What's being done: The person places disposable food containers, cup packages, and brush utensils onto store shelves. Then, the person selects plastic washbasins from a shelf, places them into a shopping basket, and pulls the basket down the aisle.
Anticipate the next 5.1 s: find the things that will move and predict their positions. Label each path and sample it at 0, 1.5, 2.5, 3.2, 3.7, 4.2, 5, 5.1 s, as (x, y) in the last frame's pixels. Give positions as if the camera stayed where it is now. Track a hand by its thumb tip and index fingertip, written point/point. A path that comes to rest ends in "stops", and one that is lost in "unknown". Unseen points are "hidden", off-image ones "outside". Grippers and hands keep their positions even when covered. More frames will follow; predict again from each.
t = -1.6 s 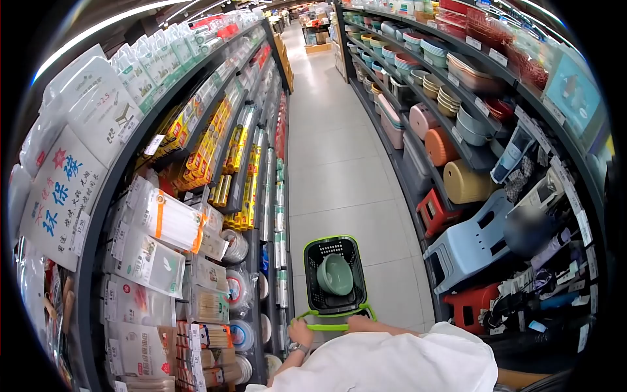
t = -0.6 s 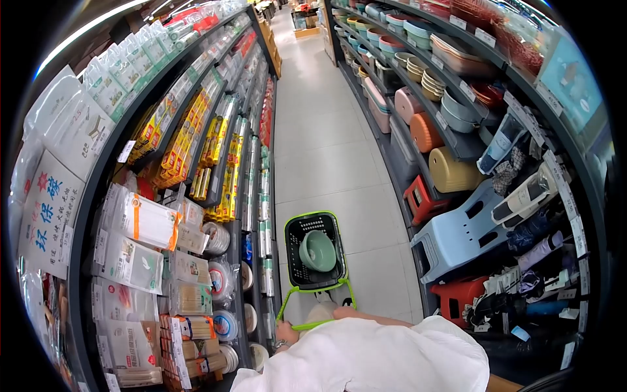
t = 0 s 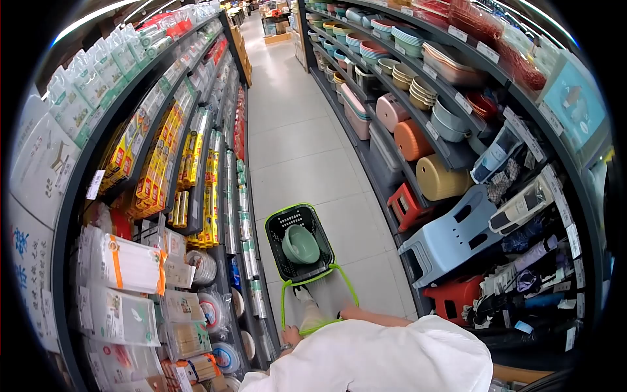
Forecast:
black shopping basket with green handle: (299, 245) (264, 157) (267, 104) (267, 85) (278, 70) (281, 62) (284, 51) (285, 50)
left hand: (299, 335)/(296, 331) (247, 222)/(248, 218) (253, 150)/(252, 149) (246, 118)/(247, 117) (255, 95)/(256, 95) (259, 85)/(260, 86) (271, 67)/(271, 67) (273, 66)/(272, 66)
right hand: (340, 319)/(342, 315) (281, 218)/(286, 217) (280, 144)/(283, 144) (270, 117)/(274, 118) (278, 94)/(280, 96) (279, 83)/(281, 84) (290, 63)/(291, 63) (291, 61)/(292, 61)

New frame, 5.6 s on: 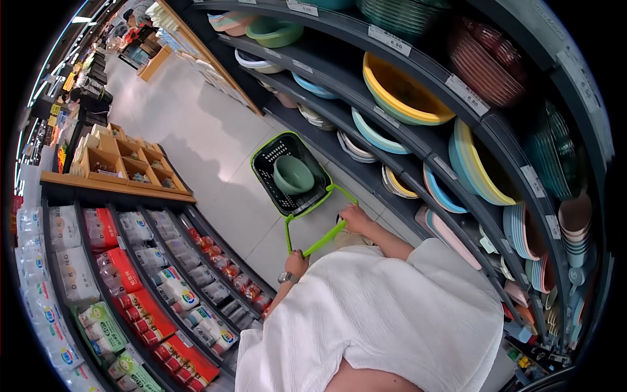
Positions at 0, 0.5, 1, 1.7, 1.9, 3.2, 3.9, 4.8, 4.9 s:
black shopping basket with green handle: (291, 175) (294, 149) (256, 138) (259, 143) (265, 143) (281, 150) stops
green plastic washbasin: (293, 175) (293, 175) (293, 175) (293, 175) (293, 175) (289, 172) (254, 134) (265, 107) (269, 96)
left hand: (308, 255)/(301, 256) (303, 226)/(296, 225) (251, 179)/(247, 177) (244, 157)/(243, 157) (246, 158)/(245, 157) (269, 166)/(258, 160) (208, 129)/(202, 127) (214, 105)/(213, 100) (217, 98)/(218, 90)
right hand: (345, 222)/(346, 218) (339, 188)/(336, 181) (323, 179)/(327, 174) (289, 190)/(291, 191) (290, 193)/(292, 195) (302, 168)/(305, 176) (269, 136)/(275, 128) (275, 123)/(290, 114) (275, 115)/(291, 106)

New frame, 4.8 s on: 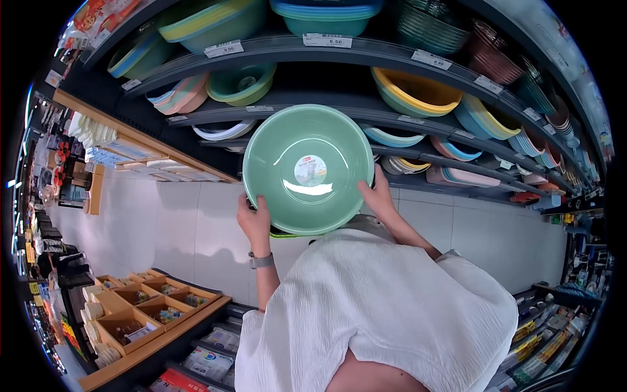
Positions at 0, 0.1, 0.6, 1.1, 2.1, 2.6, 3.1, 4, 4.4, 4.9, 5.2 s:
green plastic washbasin: (309, 170) (311, 156) (321, 111) (313, 85) (320, 83) stops
left hand: (261, 197)/(251, 193) (266, 187)/(255, 179) (291, 142)/(278, 134) (290, 89)/(279, 85) (299, 139)/(295, 138) (330, 215)/(332, 215) (357, 201)/(359, 200) (405, 85)/(368, 86) (402, 84)/(374, 75) (396, 82)/(371, 68) (400, 83)/(376, 75)
right hand: (361, 180)/(364, 164) (364, 172)/(368, 155) (364, 135)/(373, 118) (348, 85)/(356, 76) (376, 132)/(371, 135) (405, 239)/(408, 240) (428, 188)/(424, 192) (453, 91)/(454, 92) (447, 92)/(450, 91) (444, 92)/(444, 91) (448, 92)/(450, 90)

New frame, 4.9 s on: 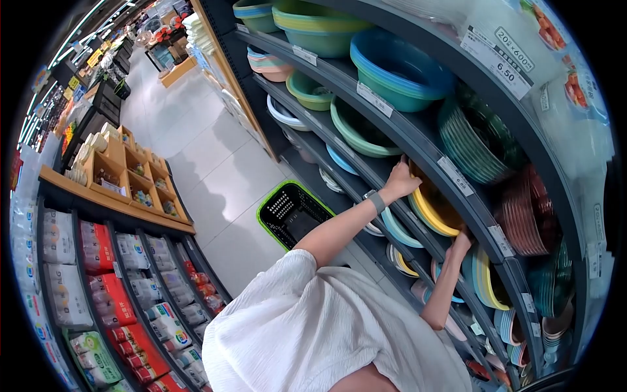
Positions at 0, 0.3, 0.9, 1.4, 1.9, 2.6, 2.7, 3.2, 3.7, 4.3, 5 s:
stack of yellow and green washbasins: (435, 202) (436, 207) (438, 209) (439, 209) (439, 216) (360, 248) (349, 249) (272, 267) (255, 293) (254, 293) (275, 292)
left hand: (419, 177)/(409, 151) (424, 181)/(412, 160) (423, 187)/(418, 175) (424, 187)/(419, 179) (421, 192)/(421, 181) (311, 272)/(310, 248) (297, 274)/(294, 250) (218, 258)/(215, 252) (212, 270)/(213, 265) (224, 274)/(226, 268) (246, 277)/(242, 273)
right hand: (466, 221)/(469, 221) (467, 223)/(474, 224) (463, 227)/(461, 225) (463, 227)/(460, 225) (470, 237)/(467, 234) (397, 284)/(400, 278) (389, 287)/(393, 280) (314, 320)/(333, 307) (295, 327)/(304, 321) (280, 316)/(288, 320) (302, 314)/(303, 316)

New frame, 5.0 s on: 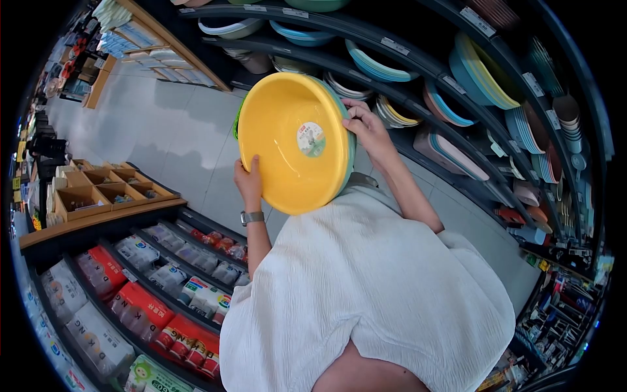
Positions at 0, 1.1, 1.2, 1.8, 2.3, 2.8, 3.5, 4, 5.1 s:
stack of yellow and green washbasins: (296, 143) (279, 146) (279, 147) (275, 147) (252, 158) (258, 156) (262, 148) (235, 189) (275, 173)
left hand: (256, 157)/(250, 159) (233, 160)/(229, 159) (235, 161)/(233, 160) (254, 157)/(256, 151) (256, 163)/(258, 156) (255, 165)/(256, 158) (247, 159)/(249, 153) (251, 175)/(253, 169) (237, 189)/(231, 184)
right hand: (343, 120)/(345, 125) (319, 136)/(330, 132) (324, 127)/(329, 131) (291, 143)/(303, 140) (317, 111)/(326, 108) (317, 106)/(325, 104) (267, 179)/(278, 150) (247, 274)/(221, 237) (309, 166)/(310, 165)

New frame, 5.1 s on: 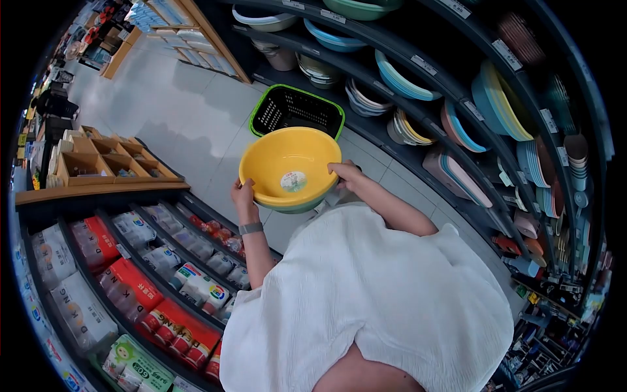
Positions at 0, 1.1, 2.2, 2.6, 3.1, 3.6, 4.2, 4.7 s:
black shopping basket with green handle: (297, 114) (297, 114) (297, 114) (297, 114) (297, 114) (295, 114) (295, 113) (288, 103)
stack of yellow and green washbasins: (291, 170) (297, 131) stops
left hand: (251, 180)/(245, 175) (285, 129)/(282, 129) (280, 113)/(272, 118) (284, 120)/(277, 124) (262, 101)/(257, 94) (263, 109)/(257, 105) (257, 103)/(252, 104) (297, 109)/(294, 115)
right hand: (327, 168)/(327, 167) (321, 120)/(326, 122) (305, 124)/(308, 127) (305, 124)/(308, 128) (299, 121)/(299, 128) (307, 128)/(308, 131) (311, 138)/(310, 143) (311, 79)/(302, 64)

